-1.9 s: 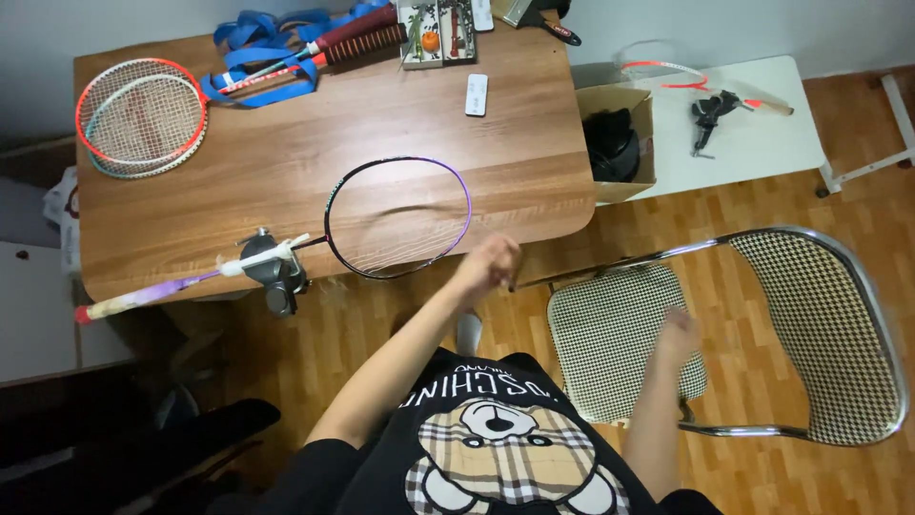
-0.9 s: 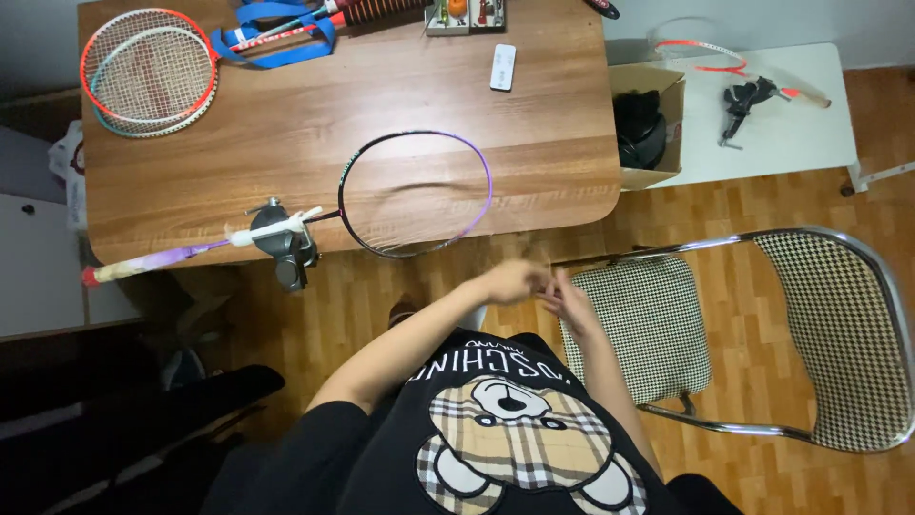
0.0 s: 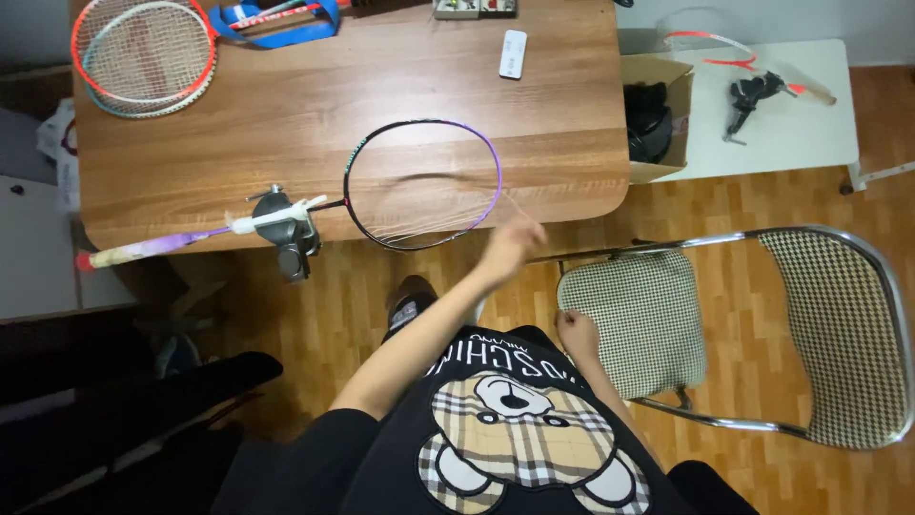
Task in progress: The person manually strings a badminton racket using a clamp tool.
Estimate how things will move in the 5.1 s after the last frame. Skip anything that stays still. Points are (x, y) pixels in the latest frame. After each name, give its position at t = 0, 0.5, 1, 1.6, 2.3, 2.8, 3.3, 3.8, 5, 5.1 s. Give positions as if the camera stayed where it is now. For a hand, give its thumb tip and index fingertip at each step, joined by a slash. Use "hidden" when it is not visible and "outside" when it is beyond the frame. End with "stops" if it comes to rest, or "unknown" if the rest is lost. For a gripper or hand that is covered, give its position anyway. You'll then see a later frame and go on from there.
thin white racket string: (512, 203) (526, 282) (489, 225) (460, 225) (428, 230) (392, 243) (374, 247) (366, 260) (365, 253) (342, 281)
left hand: (531, 246)/(541, 244) (494, 293)/(496, 293) (522, 244)/(529, 242) (441, 249)/(447, 238) (376, 237)/(384, 237) (377, 251)/(383, 259) (366, 269)/(373, 270) (345, 273)/(347, 256) (232, 316)/(247, 320) (286, 301)/(294, 297)
right hand: (558, 309)/(562, 319) (575, 242)/(579, 269) (564, 274)/(549, 284) (658, 258)/(643, 281) (496, 280)/(506, 271) (402, 286)/(402, 274) (356, 264)/(347, 245) (329, 317)/(329, 333) (347, 283)/(339, 290) (306, 346)/(309, 359)

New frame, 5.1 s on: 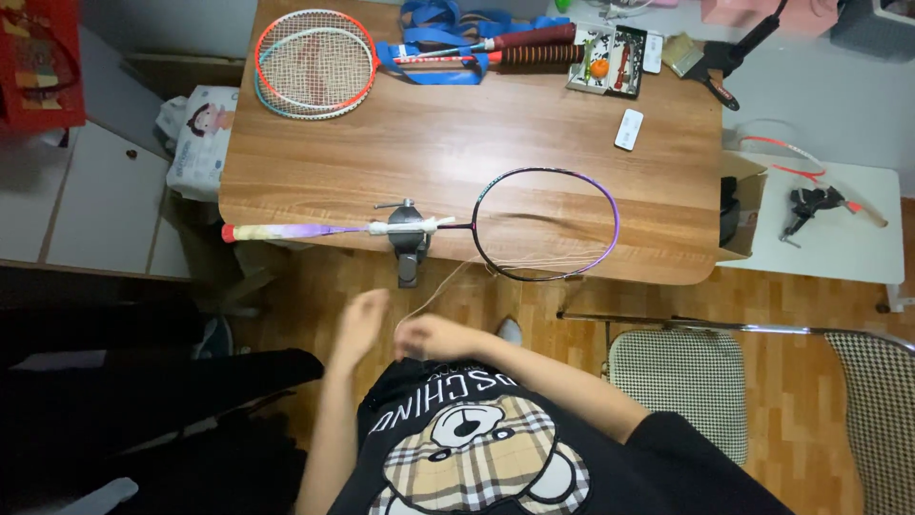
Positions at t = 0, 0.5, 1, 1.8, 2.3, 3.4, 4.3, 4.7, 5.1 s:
thin white racket string: (440, 286) (361, 286) (431, 257) (402, 260) (460, 284) (387, 258) (371, 254) (460, 258) (427, 253)
left hand: (381, 295)/(384, 293) (258, 312)/(263, 304) (378, 284)/(385, 272) (339, 273)/(346, 270) (420, 296)/(433, 294) (312, 285)/(315, 271) (251, 281)/(258, 277) (429, 280)/(439, 280) (379, 267)/(378, 271)
right hand: (402, 341)/(401, 354) (475, 252)/(460, 246) (410, 332)/(397, 306) (416, 314)/(406, 288) (426, 354)/(404, 356) (439, 265)/(434, 253) (470, 249)/(455, 252) (399, 332)/(393, 336) (470, 242)/(456, 245)

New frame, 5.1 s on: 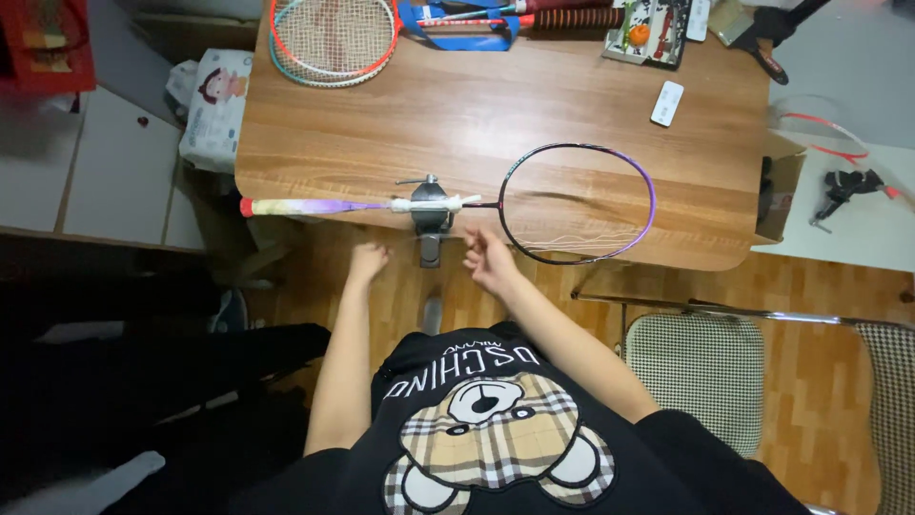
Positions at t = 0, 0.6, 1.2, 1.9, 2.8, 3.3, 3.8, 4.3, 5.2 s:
thin white racket string: (436, 236) (441, 238) (468, 241) (463, 253) (486, 267) (503, 295) (492, 256) (506, 282) (521, 254)
left hand: (387, 249)/(386, 254) (379, 312)/(376, 313) (410, 238)/(408, 227) (413, 289)/(419, 291) (400, 338)/(403, 343) (466, 282)/(469, 294) (424, 348)/(418, 346) (460, 278)/(470, 287) (497, 256)/(514, 256)
right hand: (481, 226)/(467, 229) (479, 234)/(468, 241) (475, 266)/(476, 254) (417, 271)/(410, 268) (441, 286)/(437, 293) (529, 305)/(527, 311) (438, 274)/(434, 284) (534, 300)/(532, 305) (503, 345)/(518, 341)

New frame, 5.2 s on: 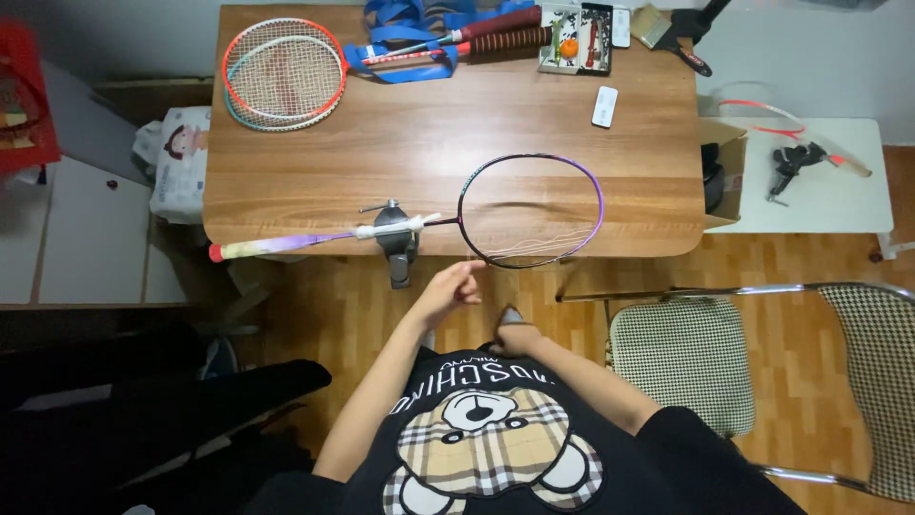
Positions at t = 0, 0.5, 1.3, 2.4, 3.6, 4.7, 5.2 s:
thin white racket string: (493, 263) (475, 266) (439, 285) (338, 312) (483, 259) (509, 255) (510, 258)
left hand: (467, 267)/(484, 265) (440, 330)/(439, 334) (386, 323)/(391, 329) (236, 356)/(231, 352) (323, 299)/(329, 288) (443, 300)/(445, 299) (438, 300)/(440, 298)
right hand: (490, 356)/(505, 349) (470, 272)/(474, 293) (461, 260)/(450, 254) (451, 261)/(424, 274) (398, 364)/(384, 376) unknown

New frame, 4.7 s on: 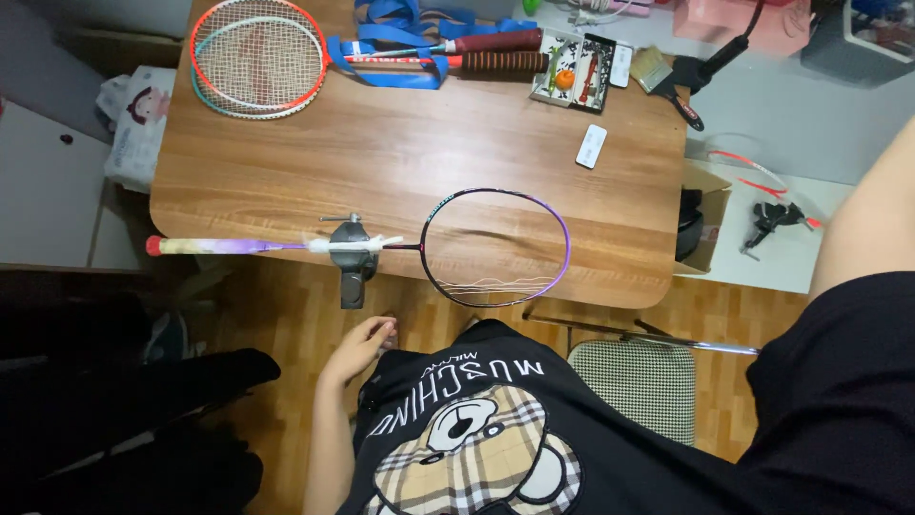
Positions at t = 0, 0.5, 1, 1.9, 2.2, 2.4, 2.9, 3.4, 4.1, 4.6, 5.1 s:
thin white racket string: (465, 288) (466, 290) (471, 283) (498, 284) (499, 286) (494, 289) (498, 288) (530, 298) (555, 288) (583, 301) (543, 279)
left hand: (389, 327)/(393, 323) (385, 326)/(388, 321) (411, 315)/(412, 316) (494, 348)/(487, 347) (509, 354)/(504, 351) (519, 359)/(515, 355) (515, 366)/(504, 366) (547, 332)/(553, 325) (582, 363)/(592, 368) (483, 383)/(472, 374) (560, 333)/(567, 333)

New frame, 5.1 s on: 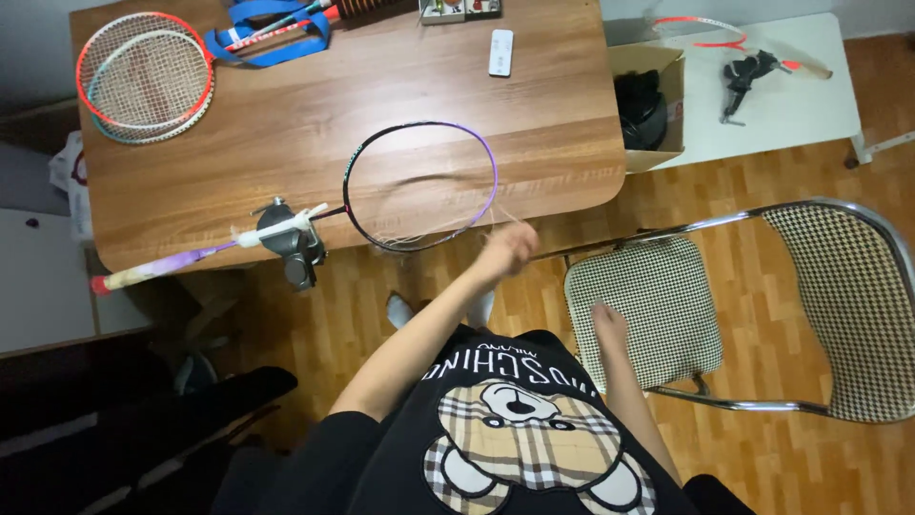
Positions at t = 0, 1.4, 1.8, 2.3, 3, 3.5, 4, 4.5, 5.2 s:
thin white racket string: (497, 212) (561, 221) (495, 199) (513, 202) (489, 225) (459, 222) (497, 231) (466, 225) (516, 212)
left hand: (526, 260)/(534, 258) (466, 293)/(461, 296) (530, 225)/(537, 236) (452, 316)/(447, 317) (520, 329)/(521, 328) (480, 287)/(481, 270) (520, 327)/(530, 333) (509, 259)/(500, 237) (489, 291)/(487, 292)
right hand: (597, 301)/(592, 313) (671, 251)/(670, 262) (557, 309)/(564, 312) (600, 216)/(604, 229) (525, 239)/(507, 242) (613, 295)/(617, 304) (527, 247)/(510, 258) (596, 310)/(602, 314) (578, 227)/(574, 243)

